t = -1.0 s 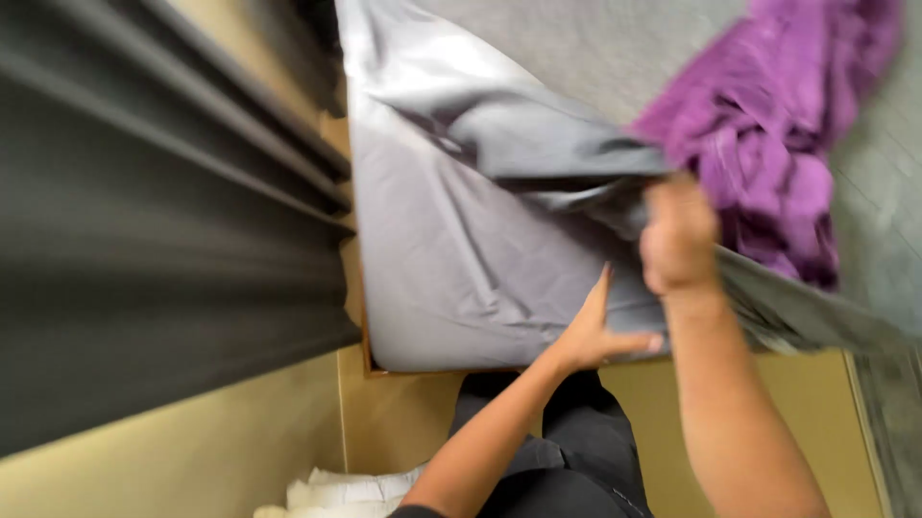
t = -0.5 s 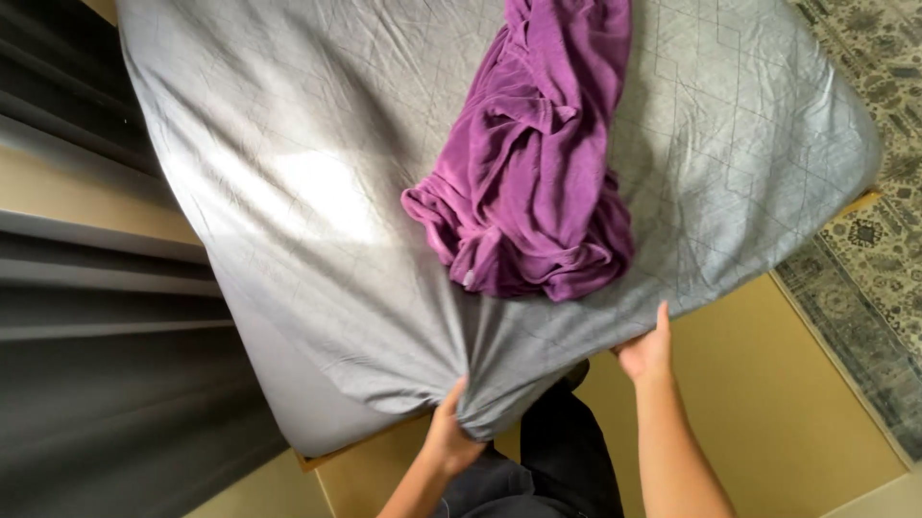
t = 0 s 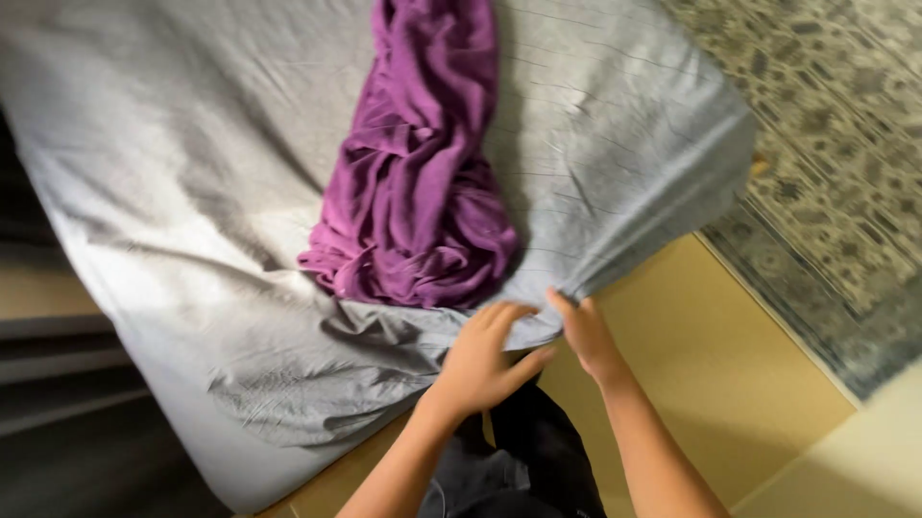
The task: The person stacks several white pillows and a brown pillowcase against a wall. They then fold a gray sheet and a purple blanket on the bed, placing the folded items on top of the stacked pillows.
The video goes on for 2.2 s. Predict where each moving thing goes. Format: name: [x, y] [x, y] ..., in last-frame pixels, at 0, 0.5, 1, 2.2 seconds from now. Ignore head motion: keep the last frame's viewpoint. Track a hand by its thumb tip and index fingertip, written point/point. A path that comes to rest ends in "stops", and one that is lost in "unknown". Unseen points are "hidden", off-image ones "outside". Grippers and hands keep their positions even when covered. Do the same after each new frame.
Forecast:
gray fitted sheet: [346, 187] [507, 173] [531, 109] [567, 64]
left hand: [549, 356]/[532, 309] [619, 256]/[601, 265] [649, 251]/[626, 242] [754, 152]/[713, 95]
right hand: [558, 293]/[555, 283] [643, 297]/[606, 284] [739, 179]/[707, 190] [770, 52]/[745, 72]

